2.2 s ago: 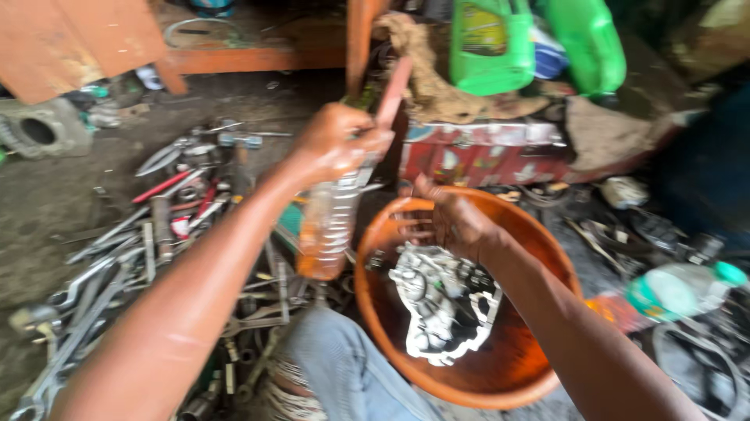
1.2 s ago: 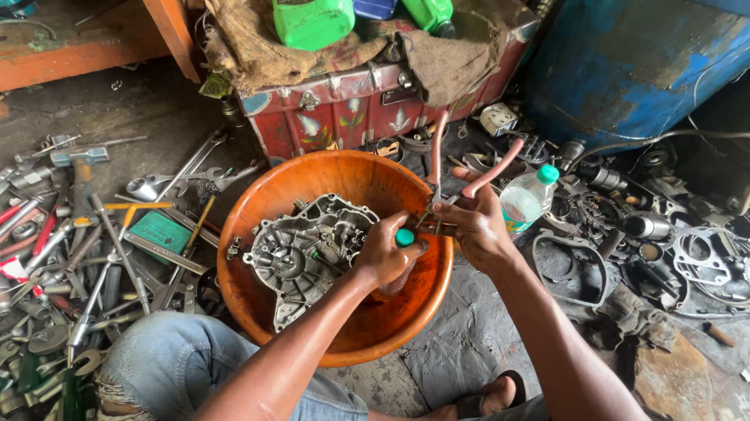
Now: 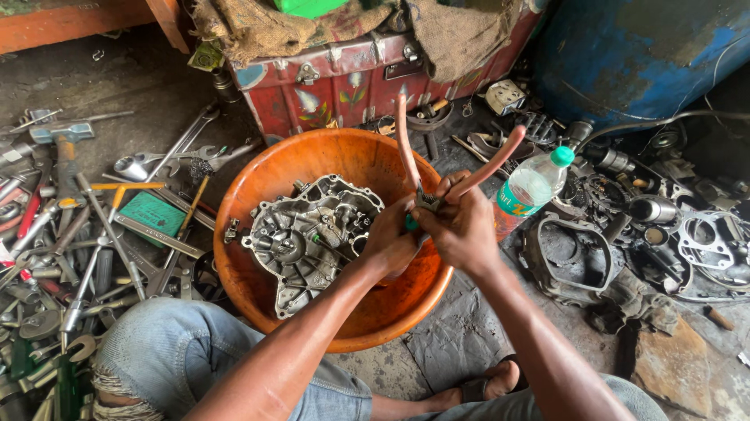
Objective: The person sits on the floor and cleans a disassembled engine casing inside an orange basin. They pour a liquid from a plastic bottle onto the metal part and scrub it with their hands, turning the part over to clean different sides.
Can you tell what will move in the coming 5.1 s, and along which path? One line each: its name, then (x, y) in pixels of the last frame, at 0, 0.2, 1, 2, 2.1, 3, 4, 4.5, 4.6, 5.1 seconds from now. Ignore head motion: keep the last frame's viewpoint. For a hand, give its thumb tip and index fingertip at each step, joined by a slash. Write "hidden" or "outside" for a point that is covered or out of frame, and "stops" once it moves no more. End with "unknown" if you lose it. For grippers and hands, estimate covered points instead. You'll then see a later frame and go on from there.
unlabelled clear plastic bottle with green cap: (405, 240) (405, 246) (407, 249) (456, 188) (453, 195) (452, 175) (360, 189) (378, 186) (360, 195) (351, 196)
red-handled pliers: (438, 181) (437, 197) (514, 267) (475, 315) stops
left hand: (424, 228)/(429, 214) (422, 237)/(425, 226) (433, 252)/(426, 241) (355, 192)/(359, 204) (352, 185)/(360, 199) (355, 220)/(359, 223) (284, 205)/(271, 190) (259, 218)/(267, 196) (253, 221)/(258, 203) (271, 263)/(257, 220)
right hand: (420, 213)/(441, 196) (422, 221)/(440, 200) (527, 275)/(526, 278) (450, 196)/(466, 171) (452, 199)/(469, 172) (446, 179)/(465, 155) (356, 189)/(373, 174) (373, 194)/(386, 177) (376, 198)/(380, 180) (347, 192)/(366, 179)

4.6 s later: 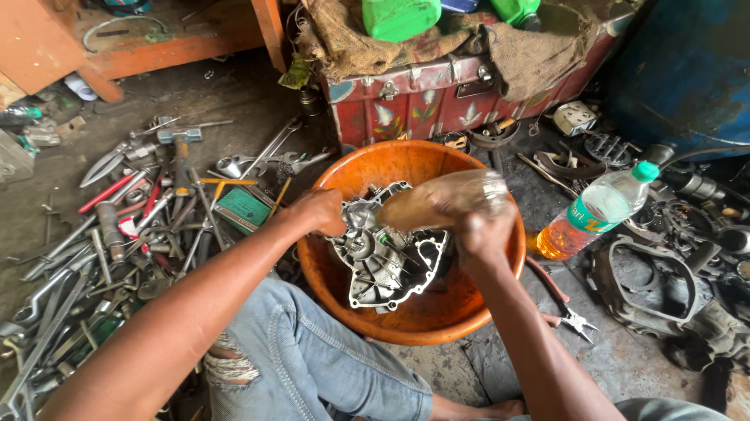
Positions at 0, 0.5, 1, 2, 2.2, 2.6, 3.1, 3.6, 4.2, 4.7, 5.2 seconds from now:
unlabelled clear plastic bottle with green cap: (441, 201) (434, 201) (445, 203) (468, 234) (463, 237) (485, 228) (492, 222) (497, 212) (456, 204) (443, 210) (461, 199)
left hand: (335, 223)/(338, 208) (352, 260)/(338, 222) (308, 261)/(330, 233) (335, 320)/(346, 303) (337, 307)/(334, 300) (367, 301)/(343, 301) (401, 283)/(400, 242) (382, 281)/(394, 248) (345, 286)/(350, 230) (302, 252)/(327, 228) (346, 225)/(349, 198)
right hand: (456, 204)/(460, 188) (431, 197)/(447, 186) (452, 196)/(454, 190) (465, 239)/(470, 223) (497, 243)/(470, 225) (468, 241)/(479, 222) (480, 227)/(492, 210) (490, 212)/(504, 194) (446, 208)/(461, 194) (441, 208)/(454, 196) (459, 201)/(473, 187)

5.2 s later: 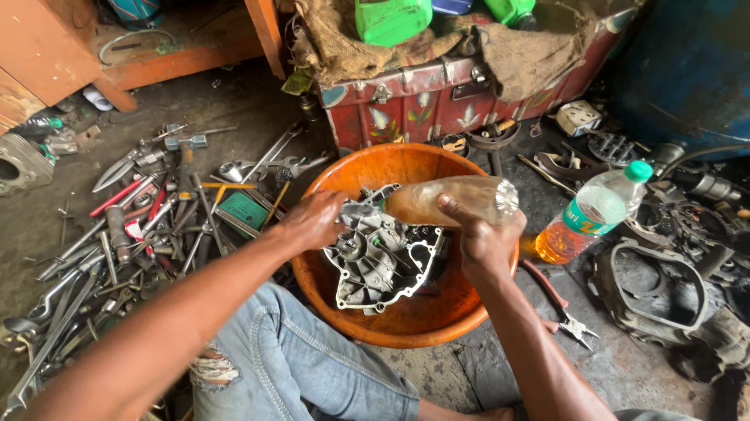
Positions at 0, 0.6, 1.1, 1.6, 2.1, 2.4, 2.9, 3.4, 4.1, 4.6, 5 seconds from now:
unlabelled clear plastic bottle with green cap: (450, 200) (444, 205) (426, 211) (445, 221) (432, 235) (431, 243) (476, 227) (492, 212) (515, 195) (524, 190) (506, 194)
left hand: (342, 227)/(346, 200) (328, 213)/(332, 203) (331, 234)/(318, 212) (350, 282)/(348, 268) (331, 308)/(343, 289) (322, 302)/(328, 299) (437, 301)/(404, 257) (453, 271)/(413, 249) (443, 243)/(422, 222) (450, 233)/(440, 226) (457, 271)/(441, 228)
right hand: (446, 202)/(463, 188) (444, 209)/(457, 192) (427, 214)/(440, 194) (442, 221)/(454, 206) (428, 235)/(436, 223) (442, 235)/(440, 225) (460, 231)/(472, 212) (474, 216)/(491, 199) (500, 193)/(521, 179) (506, 193)/(528, 176) (484, 198)/(509, 178)

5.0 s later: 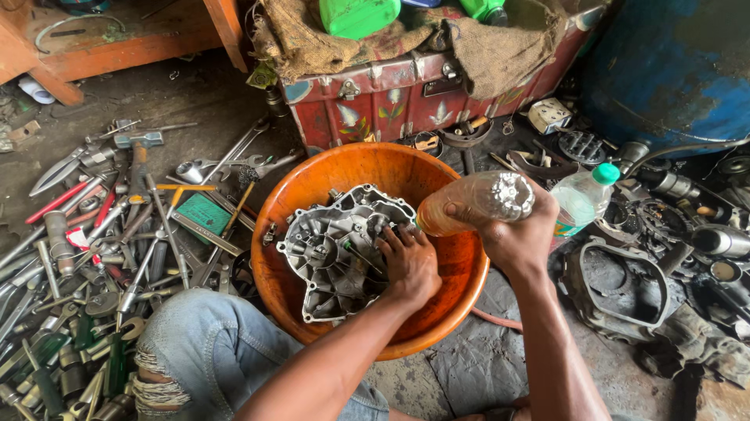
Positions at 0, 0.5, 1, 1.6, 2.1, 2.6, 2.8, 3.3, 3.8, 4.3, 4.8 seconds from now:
unlabelled clear plastic bottle with green cap: (473, 201) (480, 200) (476, 194) (457, 198) (453, 197) (420, 198) (438, 190) (483, 171) (493, 180) (512, 190) (505, 185)
silver metal engine casing: (346, 251) (342, 245) (353, 256) (353, 256) (346, 257) (345, 258) (350, 260) (375, 263) (364, 263) (336, 240) (365, 246)
left hand: (427, 275)/(411, 232) (418, 267)/(409, 222) (373, 217)/(383, 209) (344, 202)/(355, 175) (332, 223)/(338, 192) (328, 189)/(338, 192) (340, 192)/(343, 190) (366, 199)/(373, 191) (380, 192)/(363, 201) (399, 204)/(387, 193) (369, 187)/(329, 194)
right hand: (450, 206)/(476, 185) (458, 203)/(482, 186) (461, 192)/(483, 182) (447, 193)/(468, 182) (446, 190)/(465, 178) (409, 195)/(431, 182) (423, 186)/(445, 174) (467, 169)/(488, 152) (492, 171)/(508, 160) (522, 180)/(539, 168) (502, 185)/(521, 167)

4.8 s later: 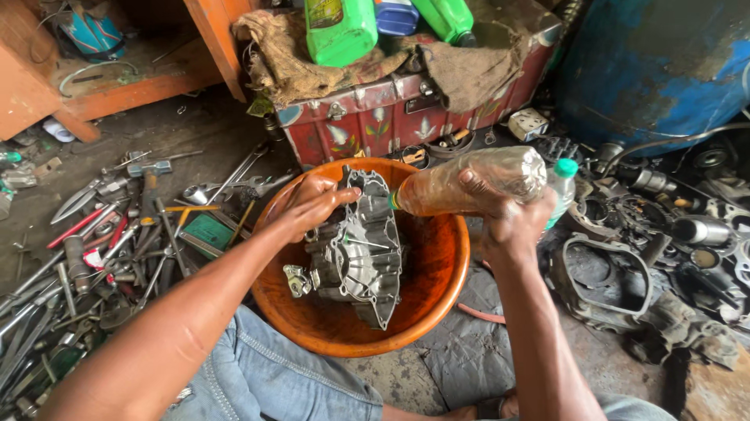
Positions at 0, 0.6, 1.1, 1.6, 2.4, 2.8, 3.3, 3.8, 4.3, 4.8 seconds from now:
unlabelled clear plastic bottle with green cap: (469, 182) (439, 195) (443, 193) (422, 207) (425, 203) (419, 217) (434, 210) (445, 196) (457, 190) (477, 180)
silver metal engine casing: (357, 248) (368, 250) (366, 243) (365, 239) (351, 229) (350, 227) (349, 209) (339, 219) (349, 228) (341, 244)
left hand: (359, 195)/(323, 203) (345, 194)/(338, 211) (348, 191)/(321, 207) (366, 189)/(331, 201) (367, 193)/(328, 196) (370, 195)/(331, 196) (367, 173)/(333, 179) (382, 164)/(364, 151) (389, 168)/(361, 137) (383, 184)/(361, 155)
right hand: (465, 182)/(482, 167) (451, 186)/(464, 170) (449, 189)/(456, 176) (421, 200)/(433, 185) (424, 201)/(428, 191) (418, 211)/(424, 202) (432, 206)/(440, 196) (445, 188)/(457, 177) (451, 180)/(467, 172) (472, 173)/(485, 166)

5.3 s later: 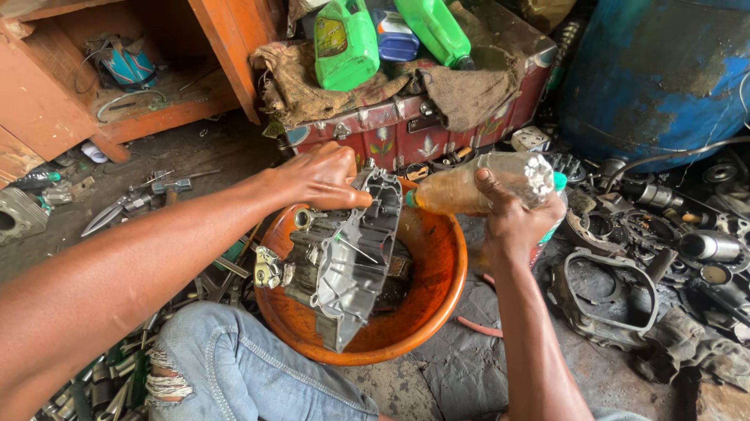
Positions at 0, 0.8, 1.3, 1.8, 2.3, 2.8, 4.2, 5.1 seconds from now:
unlabelled clear plastic bottle with green cap: (480, 185) (451, 189) (460, 188) (447, 194) (455, 191) (480, 181) (446, 156) (419, 156)
silver metal engine casing: (342, 257) (348, 267) (343, 271) (340, 265) (335, 262) (348, 262) (319, 267) (327, 269)
left hand: (359, 202)/(323, 189) (364, 199)/(329, 196) (368, 204)/(326, 197) (380, 210)/(346, 189) (381, 206)/(357, 189) (374, 198)/(338, 185) (344, 213)/(307, 215) (344, 213)/(303, 214)
right hand: (474, 176)/(489, 171) (453, 176)/(467, 171) (453, 177)/(468, 176) (447, 180)/(461, 175) (451, 181)/(464, 178) (483, 169)/(502, 163) (491, 124)/(485, 132) (448, 127)/(446, 133)

